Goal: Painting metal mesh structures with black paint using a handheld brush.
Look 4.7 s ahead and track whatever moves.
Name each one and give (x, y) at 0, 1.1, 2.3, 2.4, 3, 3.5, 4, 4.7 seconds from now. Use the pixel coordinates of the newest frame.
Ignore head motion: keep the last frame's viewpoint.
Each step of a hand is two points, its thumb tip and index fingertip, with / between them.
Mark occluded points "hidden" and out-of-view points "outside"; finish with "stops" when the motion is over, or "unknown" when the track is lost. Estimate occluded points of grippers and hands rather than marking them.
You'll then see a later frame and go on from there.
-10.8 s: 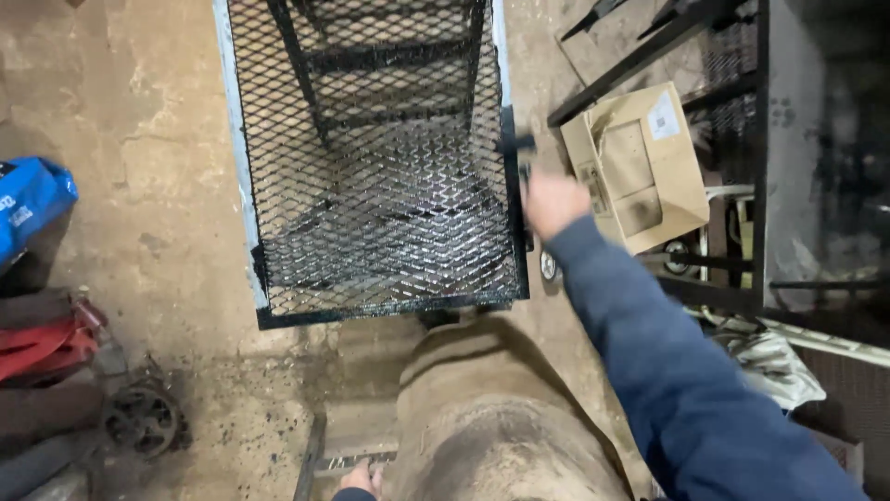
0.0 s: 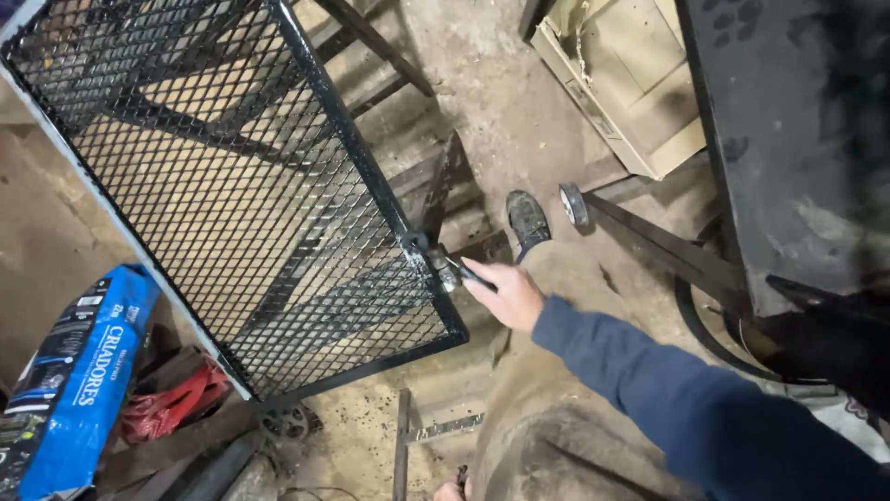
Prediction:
small paint roller with black handle: (448, 260) (483, 310) (498, 338) (491, 330) (494, 330) (373, 323) (226, 478) outside
left hand: (471, 469)/(457, 477) (452, 477)/(444, 467) (433, 480)/(435, 467) (430, 478)/(430, 465) (444, 477)/(437, 465) (463, 476)/(453, 464) (402, 493)/(382, 482) outside
right hand: (468, 279)/(463, 252) (500, 330)/(494, 305) (518, 363)/(512, 336) (513, 357)/(508, 332) (516, 351)/(508, 326) (417, 343)/(398, 315) (262, 489)/(228, 479) outside

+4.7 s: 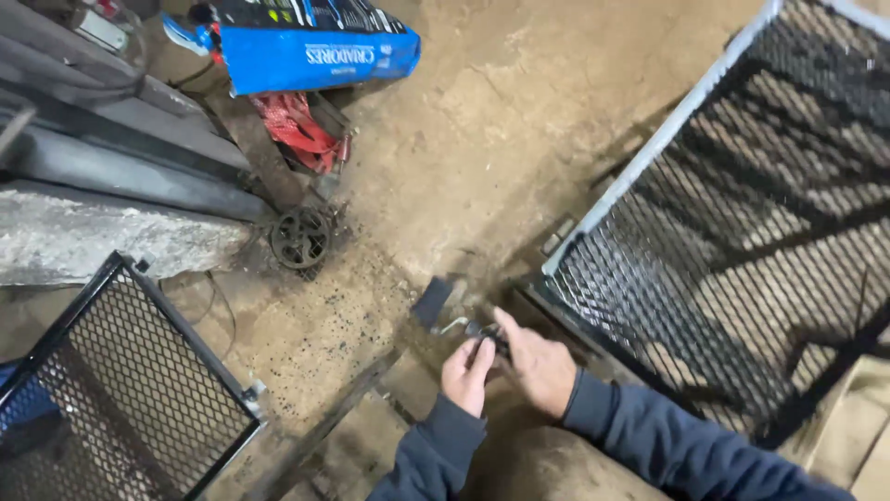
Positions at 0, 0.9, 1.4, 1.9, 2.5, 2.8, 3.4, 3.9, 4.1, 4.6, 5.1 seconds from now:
small paint roller with black handle: (459, 324) hidden hidden outside outside outside outside outside outside outside outside
right hand: (502, 359)/(505, 308) (455, 150)/(464, 162) outside outside outside outside outside outside outside outside outside

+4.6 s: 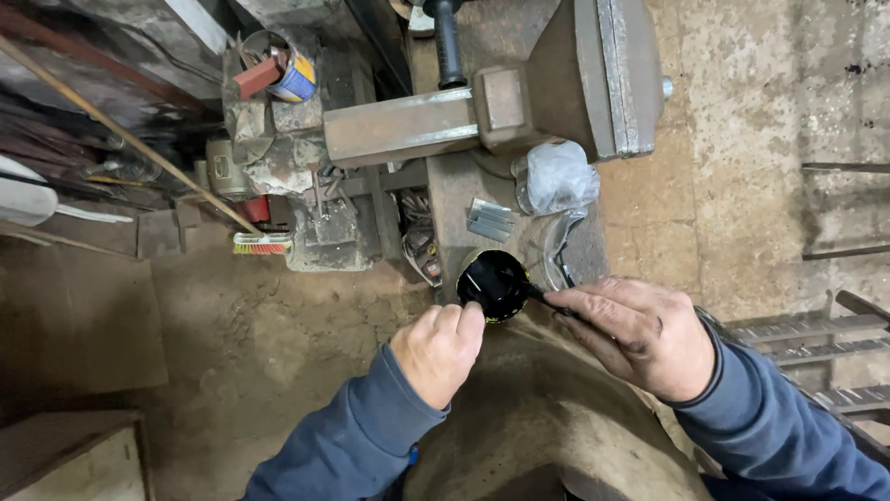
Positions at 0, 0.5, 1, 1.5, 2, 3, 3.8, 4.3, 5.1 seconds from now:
right hand: (572, 323)/(555, 295) (568, 320)/(551, 291) (564, 314)/(549, 288) (559, 312)/(544, 286) (556, 311)/(541, 286) (559, 322)/(537, 295) stops

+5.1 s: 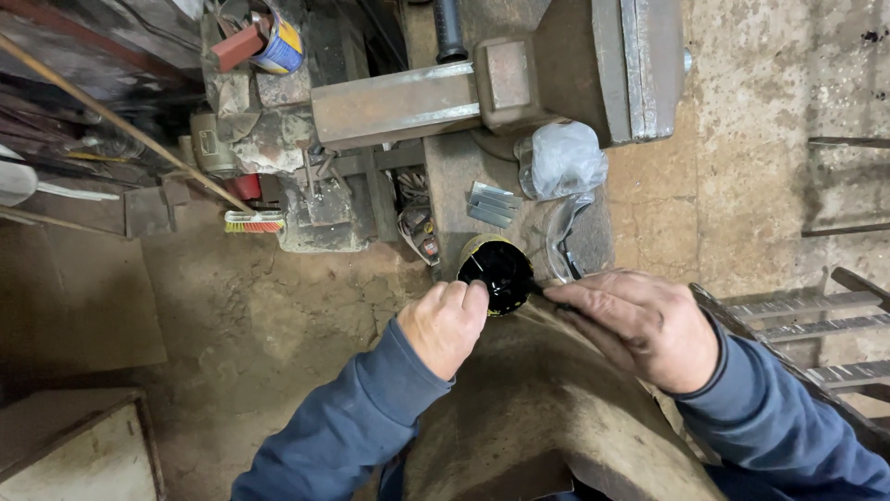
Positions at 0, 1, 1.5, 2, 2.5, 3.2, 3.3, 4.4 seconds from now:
small paint roller with black handle: (481, 277) (481, 277) (480, 283) (488, 306) (497, 328) (438, 284) (446, 280) (553, 314)
thin black paintbrush: (545, 294) (543, 305) (550, 310) (586, 318) (616, 297) hidden hidden hidden
left hand: (469, 306)/(472, 295) (470, 307)/(473, 296) (463, 320)/(473, 303) (478, 348)/(478, 325) (481, 374)/(475, 354) (374, 308)/(382, 307) (377, 302)/(387, 304) (522, 327)/(515, 349)
right hand: (575, 319)/(554, 291) (567, 327)/(544, 298) (584, 332)/(563, 304) (623, 340)/(611, 320) (668, 314)/(661, 297) (535, 337)/(519, 309) (526, 337)/(522, 312) outside

